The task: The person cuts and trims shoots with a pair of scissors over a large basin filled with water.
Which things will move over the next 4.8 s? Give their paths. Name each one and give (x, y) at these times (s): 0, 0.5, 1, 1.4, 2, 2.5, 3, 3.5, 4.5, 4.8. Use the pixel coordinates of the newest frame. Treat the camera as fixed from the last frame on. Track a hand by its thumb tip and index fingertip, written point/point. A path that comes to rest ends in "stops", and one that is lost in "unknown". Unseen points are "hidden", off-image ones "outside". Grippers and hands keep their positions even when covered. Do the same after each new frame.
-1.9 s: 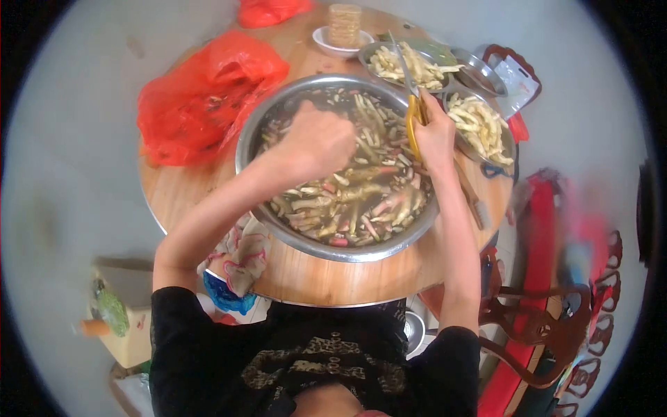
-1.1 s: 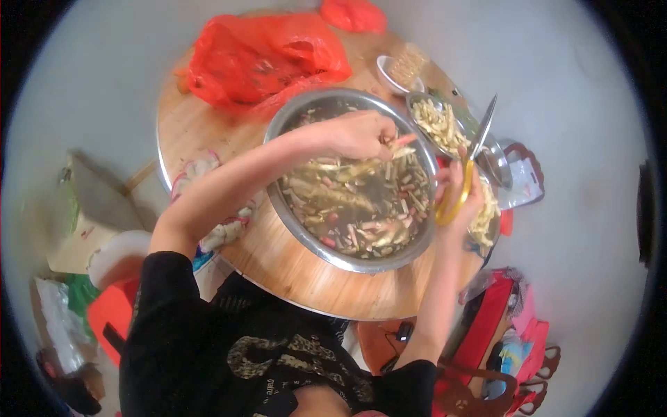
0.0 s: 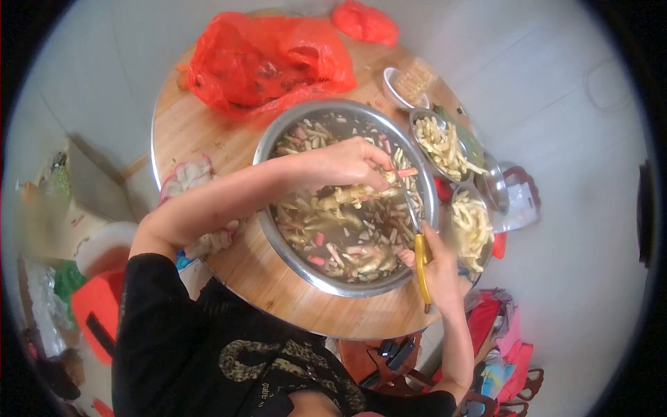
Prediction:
yellow-handled scissors: (418, 234) (430, 236) (420, 219) (405, 229) (426, 214) (394, 237) (408, 222) (405, 219) (424, 211) (424, 210)
long pale forked shoot: (363, 192) (364, 179) (390, 168) (392, 150) (388, 165) (387, 150) stops
left hand: (385, 187)/(389, 186) (393, 166)/(387, 180) (400, 145)/(413, 154) (400, 130)/(412, 146) (398, 116)/(421, 154) (404, 129)/(420, 141) (398, 126)/(408, 135) (403, 129)/(412, 135) (400, 137)/(412, 148) (400, 133)/(414, 143)
right hand: (399, 254)/(419, 221) (406, 258)/(423, 232) (401, 237)/(423, 215) (389, 245)/(412, 214) (405, 232)/(425, 205) (387, 254)/(403, 219) (390, 242)/(412, 209) (387, 240)/(407, 208) (409, 225)/(434, 195) (406, 226)/(429, 193)

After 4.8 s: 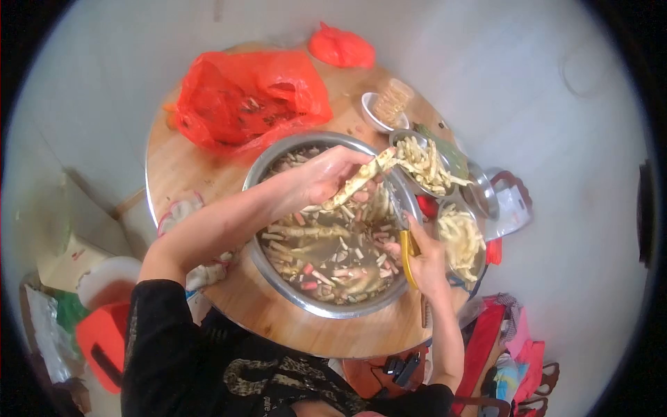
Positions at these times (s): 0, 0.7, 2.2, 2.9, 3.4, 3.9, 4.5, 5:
yellow-handled scissors: (404, 229) (402, 228) (399, 210) (415, 211) (393, 223) (395, 222) (376, 239) (389, 216)
long pale forked shoot: (361, 178) (359, 177) (360, 169) (361, 163) (360, 162) (362, 164) (359, 164) (356, 156)
left hand: (373, 159)/(388, 167) (377, 158)/(387, 164) (375, 151)/(379, 154) (368, 146)/(383, 153) (365, 148)/(379, 157) (366, 150)/(383, 158) (360, 141)/(375, 152) (359, 140)/(374, 148)
right hand: (388, 247)/(407, 212) (393, 239)/(413, 207) (383, 223)/(402, 204) (400, 223)/(403, 210) (381, 234)/(396, 213) (379, 237)/(395, 214) (370, 252)/(384, 223) (366, 235)/(386, 209)

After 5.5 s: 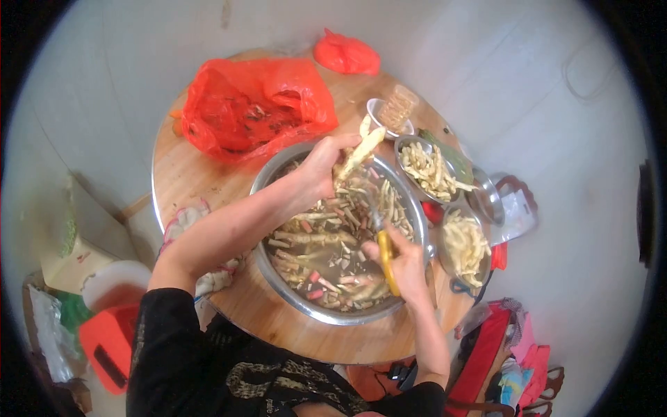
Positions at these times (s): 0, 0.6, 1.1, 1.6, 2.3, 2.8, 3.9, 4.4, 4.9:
yellow-handled scissors: (380, 229) (388, 221) (380, 229) (396, 224) (410, 242) (400, 254) (419, 254) (429, 235) (382, 236)
long pale forked shoot: (357, 156) (363, 156) (358, 159) (361, 173) (365, 198) (347, 206) (366, 199) (363, 176) (348, 167)
left hand: (361, 139)/(377, 148) (362, 141)/(374, 145) (363, 143)/(375, 143) (369, 158)/(384, 159) (382, 187)/(400, 180) (369, 200)/(373, 195) (380, 199)/(400, 185) (377, 155)/(394, 164) (362, 142)/(386, 165)
right hand: (362, 249)/(380, 220) (371, 235)/(391, 212) (365, 245)/(387, 216) (378, 241)/(395, 214) (405, 261)/(402, 239) (399, 272)/(405, 247) (411, 275)/(415, 241) (411, 245)/(432, 219) (371, 250)/(390, 219)

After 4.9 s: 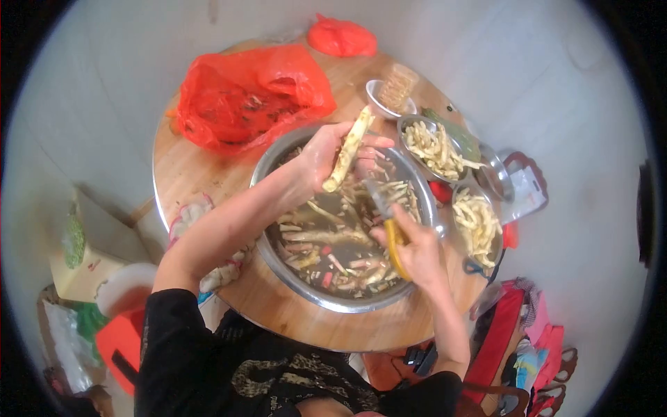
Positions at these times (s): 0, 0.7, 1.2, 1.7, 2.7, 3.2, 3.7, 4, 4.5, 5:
yellow-handled scissors: (389, 218) (389, 217) (386, 221) (379, 230) (418, 212) (423, 223) (423, 226) (423, 224) (420, 223) (418, 210)
pale knobby branched shoot: hidden hidden hidden hidden hidden hidden hidden (364, 185) (373, 162) (366, 153)
left hand: (361, 122)/(388, 145) (366, 125)/(379, 138) (364, 124)/(375, 134) (360, 115)/(370, 122) (366, 129)/(366, 140) (356, 198)/(360, 174) (355, 194)/(350, 177) (349, 201)/(344, 179) (389, 151)/(397, 154) (373, 135)/(386, 150)
right hand: (378, 233)/(396, 200) (374, 237)/(388, 203) (374, 237)/(387, 205) (369, 247)/(380, 215) (398, 227)/(416, 201) (407, 238)/(423, 214) (409, 241)/(424, 218) (409, 237)/(420, 217) (406, 239)/(420, 214) (398, 227)/(414, 202)

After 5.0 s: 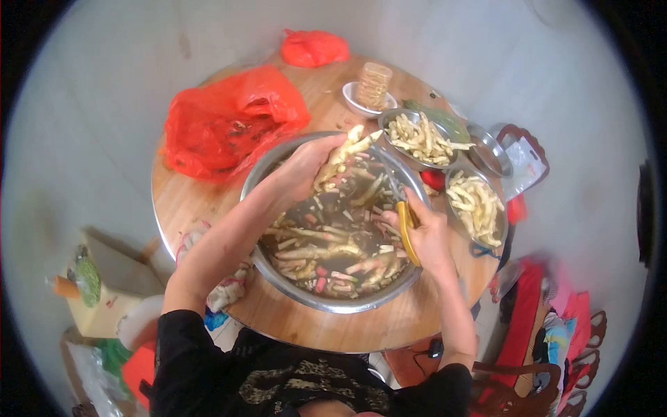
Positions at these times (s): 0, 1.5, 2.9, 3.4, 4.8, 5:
yellow-handled scissors: (401, 202) (373, 191) (395, 222) (393, 213) (367, 220) (366, 207)
pale knobby branched shoot: (341, 156) (336, 147) (349, 177) (339, 156) (333, 145) (329, 136)
left hand: (343, 137)/(359, 149) (316, 119)/(357, 130) (362, 161)/(376, 165) (343, 135)/(363, 144) (330, 123)/(341, 135) (325, 116)/(340, 124)
right hand: (383, 223)/(398, 195) (355, 208)/(363, 206) (390, 240)/(390, 212) (378, 234)/(387, 202) (360, 232)/(367, 203) (358, 222)/(371, 191)

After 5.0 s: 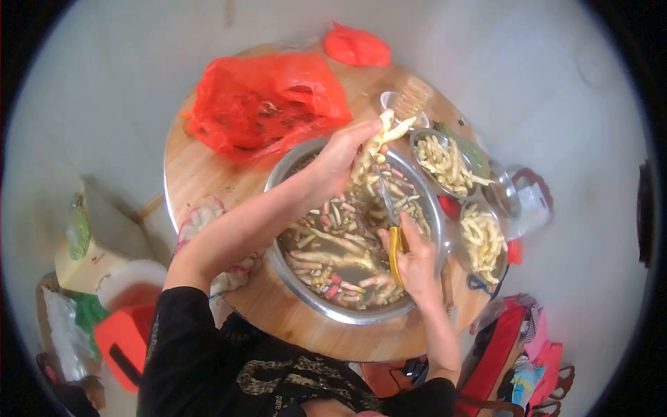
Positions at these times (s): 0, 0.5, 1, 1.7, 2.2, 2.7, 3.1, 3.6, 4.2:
yellow-handled scissors: (394, 224) (408, 231) (403, 233) (401, 224) (399, 228) (405, 213) (387, 224) (387, 225) (388, 213)
pale knobby branched shoot: (375, 146) (372, 139) (367, 146) (379, 156) (361, 153) (361, 154) (358, 154) (359, 150) (364, 139)
left hand: (377, 125)/(389, 136) (376, 117)/(384, 108) (369, 114)/(381, 117) (387, 138)/(396, 151) (371, 135)/(383, 139) (373, 146)/(384, 154) (370, 135)/(383, 143) (366, 130)/(381, 141) (361, 130)/(371, 137)
right hand: (382, 237)/(402, 210) (392, 241)/(403, 223) (389, 244)/(405, 223) (391, 237)/(405, 208) (389, 241)/(403, 214) (399, 226)/(411, 198) (379, 237)/(391, 213) (375, 242)/(389, 217) (373, 227)/(390, 205)

